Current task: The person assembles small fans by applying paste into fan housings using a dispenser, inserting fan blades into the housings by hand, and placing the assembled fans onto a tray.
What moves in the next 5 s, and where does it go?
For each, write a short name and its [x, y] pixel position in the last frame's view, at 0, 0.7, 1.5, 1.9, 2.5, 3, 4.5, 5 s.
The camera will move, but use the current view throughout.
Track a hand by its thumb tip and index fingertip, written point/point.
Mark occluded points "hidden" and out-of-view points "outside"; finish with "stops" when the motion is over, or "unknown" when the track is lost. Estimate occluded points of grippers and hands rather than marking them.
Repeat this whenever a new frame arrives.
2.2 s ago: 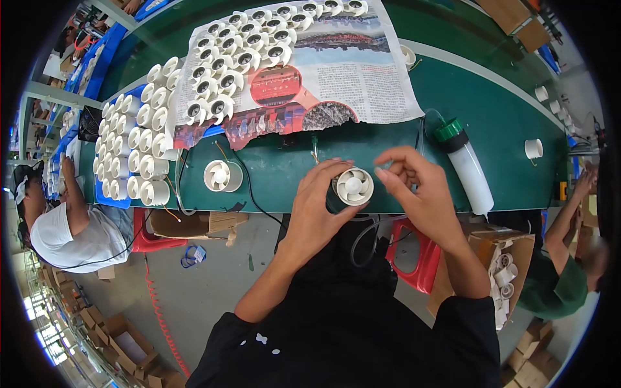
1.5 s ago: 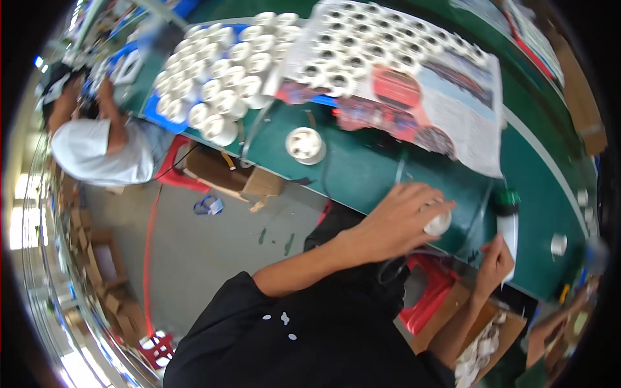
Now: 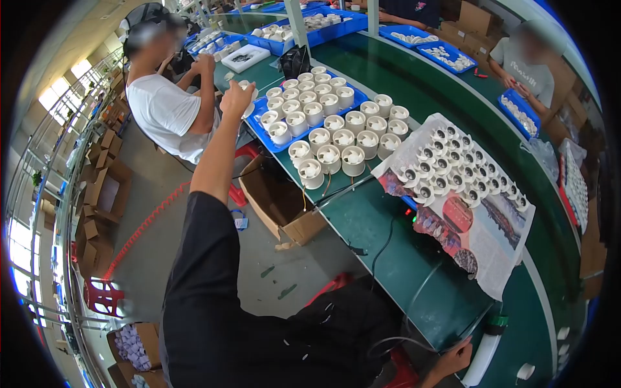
white cylindrical fan housing: [525, 372] [525, 372] [529, 370] [530, 335] [438, 303] stops
white paste dispenser with green cap: [484, 354] [484, 354] [484, 354] [484, 354] [491, 338] [516, 338] [489, 317] [496, 355]
left hand: [255, 84]/[235, 84] [257, 71]/[250, 74] [416, 275]/[409, 283] [423, 290]/[426, 283] [433, 319]/[450, 284] [432, 317]/[446, 291] [431, 316]/[446, 292] [432, 317]/[449, 288]
right hand: [469, 338]/[459, 348] [466, 339]/[456, 350] [530, 372]/[533, 375] [522, 352]/[523, 352] [484, 332]/[508, 325] [541, 350]/[549, 320] [519, 337]/[533, 297] [501, 334]/[516, 330]

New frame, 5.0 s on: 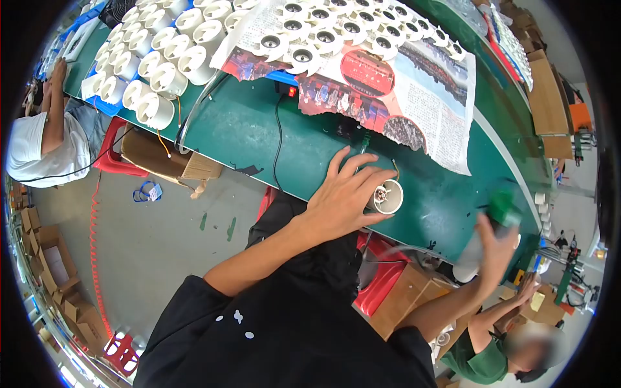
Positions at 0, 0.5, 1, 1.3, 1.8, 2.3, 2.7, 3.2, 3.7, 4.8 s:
white cylindrical fan housing: [386, 197] [380, 196] [371, 194] [375, 196] [369, 199] [373, 198] [373, 193] [377, 194] [380, 193] outside
white paste dispenser with green cap: [485, 242] [461, 222] stops
white fan blade: [383, 45] [383, 45] [403, 34] [403, 105] [385, 199] [388, 200] [385, 198] [387, 200] [383, 200] outside
left hand: [386, 215]/[394, 175] [384, 214]/[393, 177] [386, 213]/[394, 179] [386, 212]/[393, 176] [380, 214]/[391, 180] [384, 215]/[392, 180] [385, 216]/[394, 182] [386, 219]/[395, 182] [382, 224]/[388, 182] outside
right hand: [482, 216]/[497, 206] [460, 139]/[475, 124] [380, 72]/[387, 68] [413, 144]/[413, 131] [398, 202]/[397, 201] [403, 194]/[407, 195] [423, 195]/[422, 194] [468, 226]/[456, 244] [484, 196]/[481, 206] [484, 199]/[483, 211]

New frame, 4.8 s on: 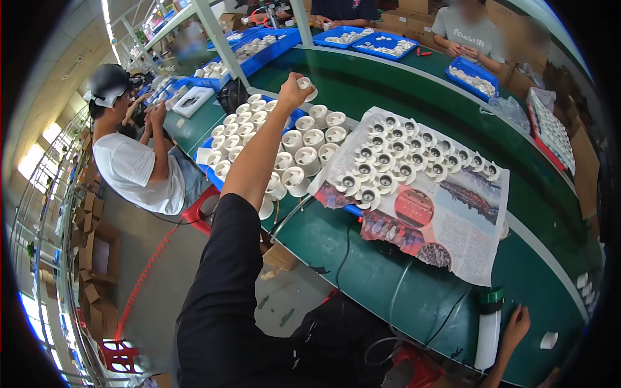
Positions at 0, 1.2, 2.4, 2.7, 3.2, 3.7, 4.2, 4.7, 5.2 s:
white cylindrical fan housing: [307, 89] hidden hidden [312, 107] stops
left hand: [315, 89]/[300, 78] [326, 199]/[314, 217] [400, 275]/[386, 291] [405, 283]/[392, 293] [405, 281]/[385, 300] [393, 270]/[381, 295] [384, 287]/[376, 308] [324, 383]/[328, 341] unknown
right hand: [520, 306]/[518, 317] [517, 307]/[513, 315] [516, 305]/[518, 313] [521, 306]/[522, 307] [522, 306]/[524, 305] [522, 307]/[525, 304] [522, 304]/[526, 300] [520, 305]/[522, 304] [519, 307]/[521, 308]

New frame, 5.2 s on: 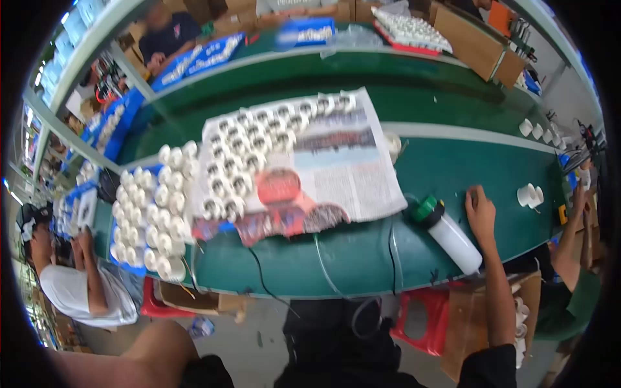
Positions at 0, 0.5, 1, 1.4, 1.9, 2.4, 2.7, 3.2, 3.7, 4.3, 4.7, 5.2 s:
white cylindrical fan housing: [525, 195] [525, 195] [525, 195] [525, 195] [493, 183] [344, 269] [348, 274] [347, 274] [356, 268] [368, 264] stops
white cylindrical fan housing: [536, 197] [536, 197] [536, 197] [538, 195] [494, 221] [389, 295] [386, 280] [378, 268] [385, 264] [385, 264] hidden hidden
white paste dispenser with green cap: [448, 236] [448, 236] [448, 236] [448, 236] [448, 236] [448, 236] [448, 236] [448, 236] [455, 227] [412, 244] [397, 245] [399, 247]
right hand: [469, 194]/[471, 194] [469, 195]/[472, 193] [470, 192]/[472, 190] [535, 185]/[544, 185] [500, 214]/[495, 200] [402, 288]/[386, 270] [404, 273]/[394, 258] [386, 262]/[383, 248] [443, 230]/[456, 196] [455, 253]/[433, 185] [450, 266]/[417, 193] [461, 267]/[419, 201]

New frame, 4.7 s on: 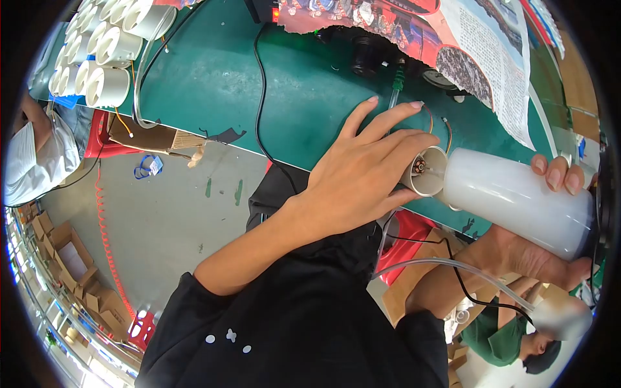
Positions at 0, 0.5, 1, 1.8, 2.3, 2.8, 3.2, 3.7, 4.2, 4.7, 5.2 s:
white cylindrical fan housing: [427, 171] [427, 171] [426, 171] [429, 163] [429, 163] [428, 162] [431, 164] [434, 166] [419, 149] [400, 147] [409, 170]
white paste dispenser with green cap: [524, 201] [523, 204] [522, 203] [533, 226] [532, 228] [532, 229] [532, 227] [540, 254] [520, 212] stops
white fan blade: outside outside outside outside outside outside outside outside outside outside [461, 105]
left hand: [413, 193]/[434, 143] [412, 192]/[433, 142] [412, 191]/[433, 143] [407, 180]/[451, 184] [411, 185]/[450, 186] [411, 185]/[449, 185] unknown
right hand: [578, 298]/[591, 184] [575, 300]/[584, 191] [577, 295]/[585, 189] [569, 300]/[584, 212] [568, 305]/[586, 217] [565, 305]/[580, 219] [566, 300]/[577, 218] [558, 229]/[561, 220] [526, 173]/[556, 168] outside [464, 174]/[470, 151]

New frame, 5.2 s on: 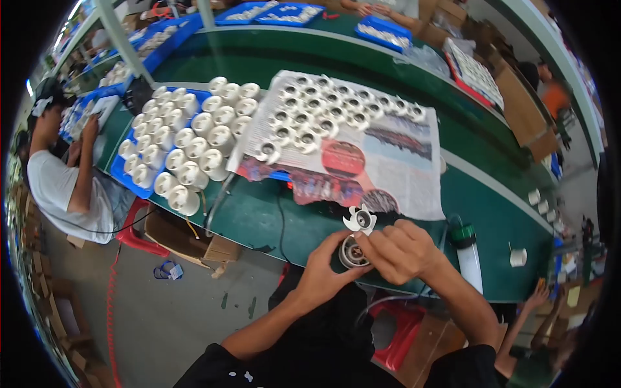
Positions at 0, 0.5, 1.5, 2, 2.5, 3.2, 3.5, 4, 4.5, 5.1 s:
white cylindrical fan housing: [354, 252] [366, 262] [289, 247] [118, 161] hidden hidden hidden hidden hidden hidden
white cylindrical fan housing: [399, 263] [399, 263] [399, 263] [399, 263] [399, 263] [390, 269] [378, 261] [377, 265] [380, 264] [122, 198]
white fan blade: [361, 219] [368, 261] [291, 243] [117, 157] hidden hidden hidden hidden hidden hidden
white fan blade: [308, 140] [308, 140] [308, 140] [308, 140] [309, 140] [399, 232] [395, 255] [383, 261] [381, 263] [125, 197]
left hand: [366, 268]/[353, 233] [370, 279]/[369, 243] [299, 266]/[287, 248] [123, 156]/[109, 154] [204, 203]/[209, 198] [388, 281]/[394, 251] [377, 276]/[381, 246] [378, 277]/[381, 247] [375, 279]/[384, 260] [132, 198]/[114, 191]
right hand: [373, 245]/[363, 234] [387, 259]/[388, 257] [422, 281]/[421, 298] [419, 285]/[418, 304] [326, 168]/[323, 160] [409, 254]/[407, 249] [409, 258]/[410, 255] [399, 258]/[403, 260] [427, 258]/[426, 278] [393, 250]/[390, 267]

